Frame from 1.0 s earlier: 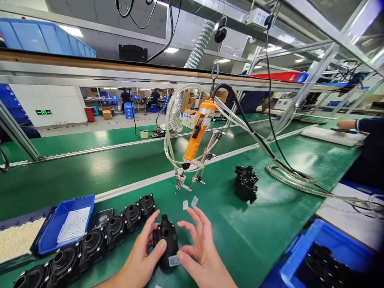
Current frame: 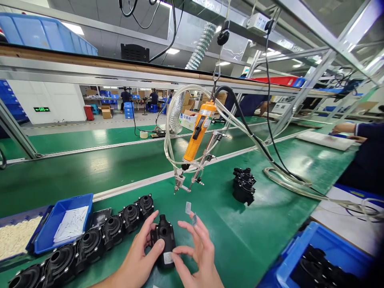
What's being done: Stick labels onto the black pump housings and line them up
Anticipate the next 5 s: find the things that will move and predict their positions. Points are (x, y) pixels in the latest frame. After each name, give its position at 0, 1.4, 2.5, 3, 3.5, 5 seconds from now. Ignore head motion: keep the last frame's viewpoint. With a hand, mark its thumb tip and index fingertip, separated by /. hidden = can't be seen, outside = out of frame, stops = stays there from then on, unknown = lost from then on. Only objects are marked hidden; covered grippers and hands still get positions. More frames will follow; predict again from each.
black pump housing: (163, 241) (155, 212) (156, 208) stops
black pump housing: (244, 192) (244, 192) (247, 192) (215, 213) (176, 240) (177, 242)
small white label: (194, 219) hidden hidden hidden hidden (187, 255)
small white label: (188, 207) hidden hidden (198, 203) (210, 208) (197, 212)
right hand: (181, 248)/(194, 226) (154, 232)/(153, 199) (244, 199)/(269, 184) (197, 239)/(201, 226) (200, 243)/(223, 216) (191, 242)/(196, 220)

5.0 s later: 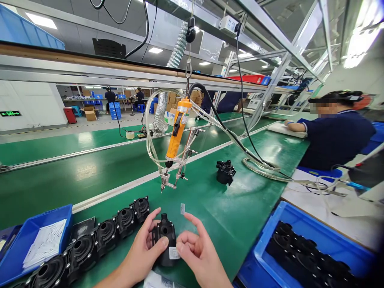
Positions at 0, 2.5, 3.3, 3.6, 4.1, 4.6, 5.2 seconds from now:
black pump housing: (164, 242) (157, 200) stops
black pump housing: (225, 176) (225, 171) (186, 220) (164, 244) (165, 241) stops
small white label: (182, 209) hidden hidden hidden (175, 256) (169, 258) (169, 255)
right hand: (177, 240)/(183, 216) (213, 173)/(236, 162) (198, 232)/(200, 193) (188, 250)/(186, 216) (180, 246)/(180, 256) (173, 250)/(177, 257) (173, 246)/(177, 254)

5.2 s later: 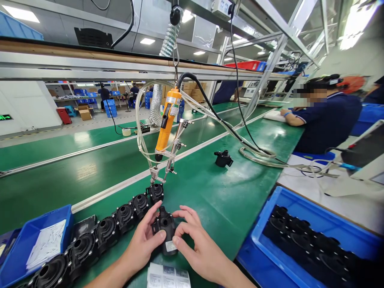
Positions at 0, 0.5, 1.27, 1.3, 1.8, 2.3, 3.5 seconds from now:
black pump housing: (156, 193) (156, 193) (156, 193) (156, 193) (156, 193) (156, 193) (180, 202)
black pump housing: (166, 232) (166, 232) (166, 233) (166, 233) (183, 207) (171, 185) (192, 190)
left hand: (165, 231)/(161, 204) (165, 232)/(161, 203) (165, 231)/(161, 203) (165, 231)/(161, 203) (169, 247)/(165, 213) (172, 255)/(173, 220) (153, 189)/(140, 159)
right hand: (174, 237)/(178, 244) (174, 239)/(177, 246) (178, 237)/(183, 237) (178, 239)/(183, 239) (176, 218)/(183, 204) (169, 198)/(172, 176) (190, 202)/(184, 188)

